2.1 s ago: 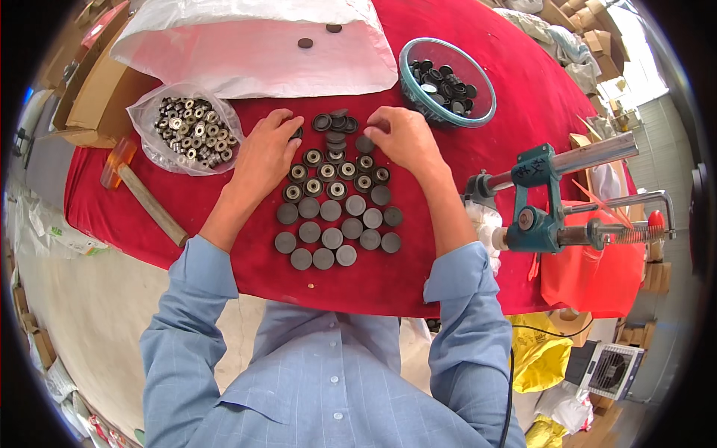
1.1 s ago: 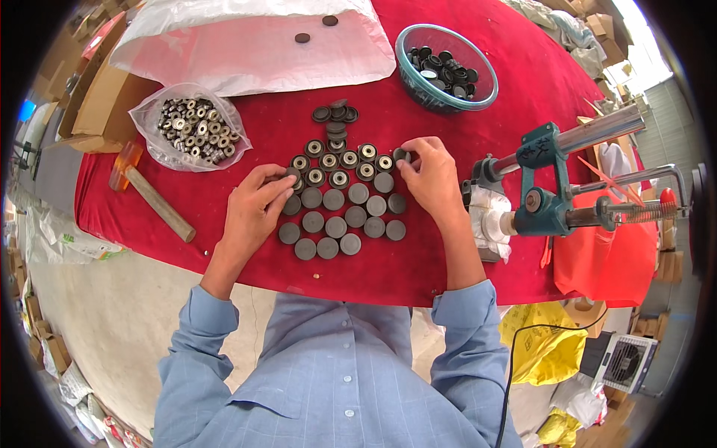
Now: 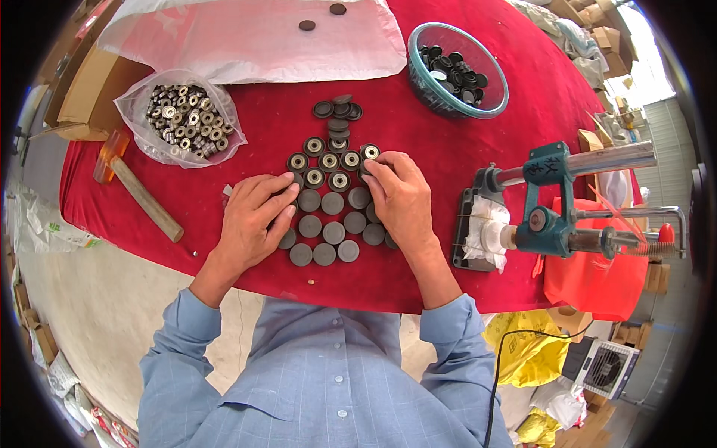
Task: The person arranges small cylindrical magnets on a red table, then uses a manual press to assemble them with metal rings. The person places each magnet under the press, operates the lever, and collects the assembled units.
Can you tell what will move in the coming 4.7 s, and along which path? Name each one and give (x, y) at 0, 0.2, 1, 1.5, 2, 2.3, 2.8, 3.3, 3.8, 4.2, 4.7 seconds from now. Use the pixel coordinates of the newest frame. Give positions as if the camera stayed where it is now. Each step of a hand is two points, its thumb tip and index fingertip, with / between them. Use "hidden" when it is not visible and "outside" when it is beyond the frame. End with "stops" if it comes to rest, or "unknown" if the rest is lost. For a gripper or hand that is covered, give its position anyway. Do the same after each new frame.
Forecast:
black round cap: hidden hidden (329, 137) (311, 172) (317, 177) stops
black round cap: hidden hidden hidden (348, 131) (354, 134) (342, 180) stops
black round cap: (323, 109) (323, 109) (323, 109) (323, 109) (323, 109) (323, 109) (323, 109) (317, 110) (295, 159) stops
black round cap: (353, 112) (353, 112) (353, 112) (353, 112) (353, 112) (353, 112) (353, 112) (353, 112) (364, 114) (396, 145) (386, 166)
left hand: (288, 209)/(294, 189) (288, 210)/(295, 190) (337, 140)/(334, 120) (303, 184)/(303, 166) (308, 196)/(316, 179) (307, 208)/(316, 183) (304, 192)/(313, 173) (321, 115)/(318, 100) (288, 161)/(295, 143) (293, 178)/(298, 160) (297, 189)/(302, 165)
right hand: (369, 178)/(370, 164) (370, 184)/(367, 167) (390, 170)/(388, 149) (360, 146)/(361, 127) (346, 142)/(354, 125) (340, 190)/(345, 172) (346, 193)/(338, 177) (355, 177)/(349, 155) (356, 119)/(367, 106) (394, 146)/(398, 133) (391, 170)/(389, 159)

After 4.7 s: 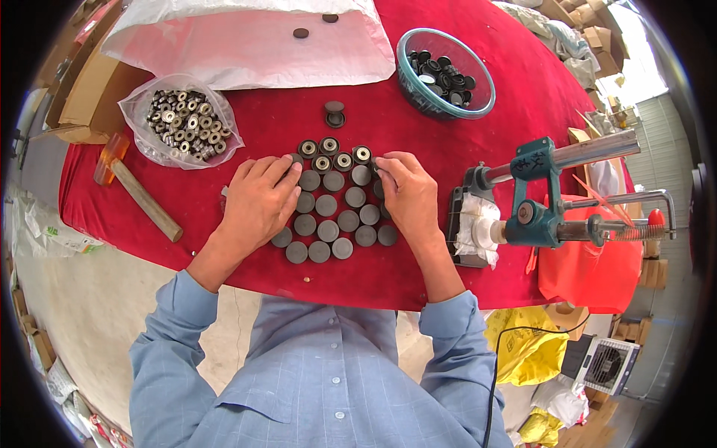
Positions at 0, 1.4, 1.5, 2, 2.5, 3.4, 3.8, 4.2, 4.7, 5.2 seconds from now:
black round cap: (334, 106) (326, 161) stops
black round cap: (335, 119) (335, 119) (335, 119) (365, 126) (361, 154) stops
left hand: (293, 190)/(297, 166) (322, 175)/(327, 163) (317, 178)/(325, 164) (311, 195)/(319, 169) (314, 194)/(321, 166) (297, 200)/(296, 165) (280, 209)/(274, 180) (285, 212)/(274, 182) (287, 210)/(276, 182) (282, 207)/(272, 179)
right hand: (382, 170)/(380, 160) (368, 139)/(365, 123) (347, 126)/(348, 110) (357, 129)/(360, 116) (368, 156)/(363, 146) (410, 136)/(405, 120) (430, 90)/(447, 85) (428, 88)/(439, 76) (447, 76)/(442, 66) (458, 70)/(449, 57)

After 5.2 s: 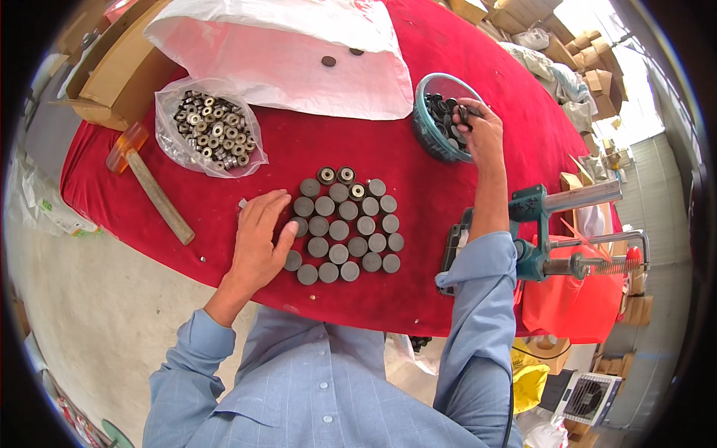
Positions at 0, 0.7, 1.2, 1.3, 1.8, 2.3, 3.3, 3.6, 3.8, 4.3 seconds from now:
black round cap: hidden (303, 154) (313, 166) (318, 173) (324, 171) stops
black round cap: (462, 114) (366, 145) (374, 158) (378, 161) (365, 180) (353, 188) stops
black round cap: hidden hidden hidden hidden hidden hidden hidden (406, 188) (411, 191) (360, 169)
left hand: (292, 226)/(286, 198) (309, 160)/(315, 150) (316, 171)/(321, 154) (319, 173)/(326, 158) (321, 180)/(325, 168) (319, 198)/(326, 173) (318, 198)/(327, 173) (317, 198)/(326, 173) (315, 197)/(324, 173) (314, 202)/(322, 178)
right hand: (463, 114)/(456, 101) (367, 144)/(364, 142) (374, 168)/(376, 149) (375, 168)/(376, 150) (365, 183)/(368, 172) (359, 191)/(361, 182) (361, 208)/(358, 197) (405, 190)/(407, 172) (409, 192)/(409, 176) (362, 171)/(359, 156)

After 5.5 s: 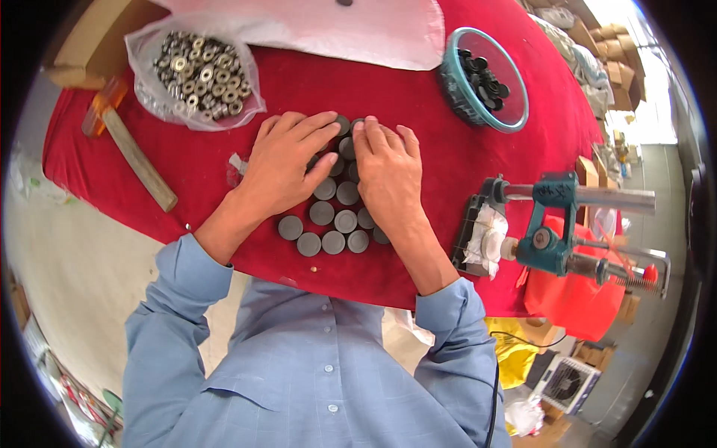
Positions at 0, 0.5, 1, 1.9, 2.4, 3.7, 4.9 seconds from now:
batch of gray capped discs: (342, 217) (342, 217) (337, 196) (342, 192) (339, 193) (349, 199) (349, 199)
left hand: (327, 158)/(334, 123) (314, 257)/(286, 172) (318, 242)/(302, 150) (367, 214)/(379, 169) (380, 182)/(406, 155) (348, 262)/(373, 237) (353, 240)/(362, 202)
right hand: (367, 153)/(364, 124) (377, 253)/(446, 194) (353, 236)/(421, 180) (411, 231)/(440, 206) (409, 232)/(431, 209) (396, 250)/(395, 231) (415, 240)/(415, 225)

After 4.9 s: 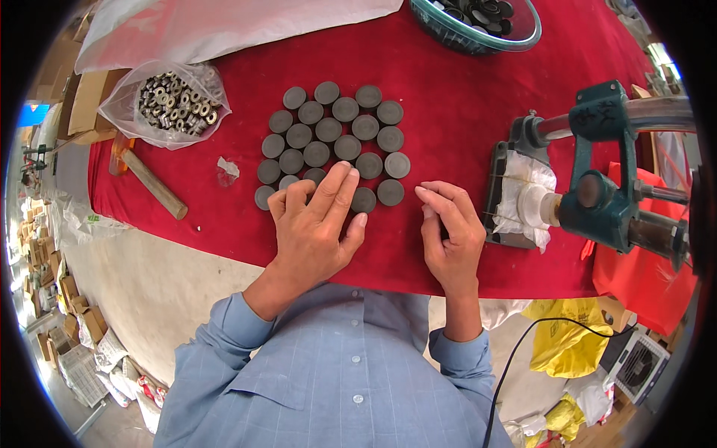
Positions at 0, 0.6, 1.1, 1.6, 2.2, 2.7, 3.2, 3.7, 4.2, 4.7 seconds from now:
left hand: (355, 217)/(351, 174) (340, 241)/(343, 202) (334, 247)/(340, 214) (311, 257)/(309, 225) (289, 233)/(259, 195) (339, 220)/(326, 164) (344, 205)/(341, 159) (383, 218)/(386, 167) (315, 239)/(247, 151) (349, 227)/(285, 133)
right hand: (429, 207)/(420, 189) (430, 205)/(422, 189) (430, 205)/(421, 189) (431, 206)/(421, 189) (430, 208)/(421, 191) (424, 211)/(419, 192) (417, 214)/(415, 196) (416, 212)/(416, 195) (410, 217)/(420, 181) (357, 213)/(406, 122)

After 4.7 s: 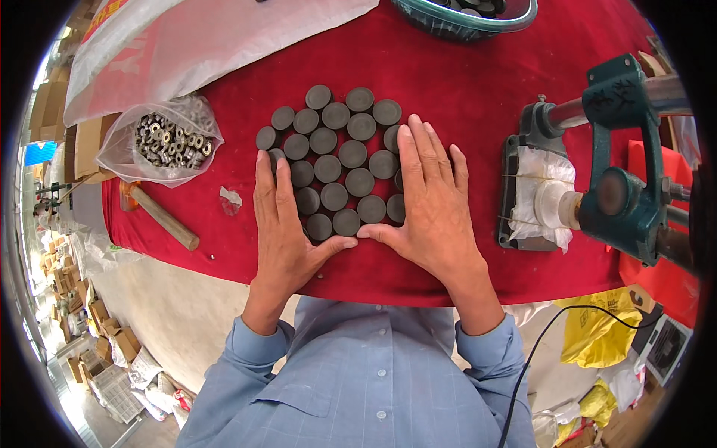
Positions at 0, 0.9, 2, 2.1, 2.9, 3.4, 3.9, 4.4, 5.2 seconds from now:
left hand: (360, 245)/(281, 157) (346, 227)/(332, 175) (266, 167)/(249, 125) (267, 166)/(250, 125) (286, 183)/(255, 133) (329, 241)/(260, 166) (333, 251)/(260, 174) (317, 257)/(254, 199) (325, 252)/(305, 204)
right hand: (367, 229)/(406, 129) (404, 195)/(425, 145) (414, 183)/(429, 145) (414, 183)/(429, 145) (411, 185)/(427, 144) (391, 213)/(410, 150) (419, 192)/(424, 147) (426, 191)/(397, 159) (438, 184)/(427, 148)

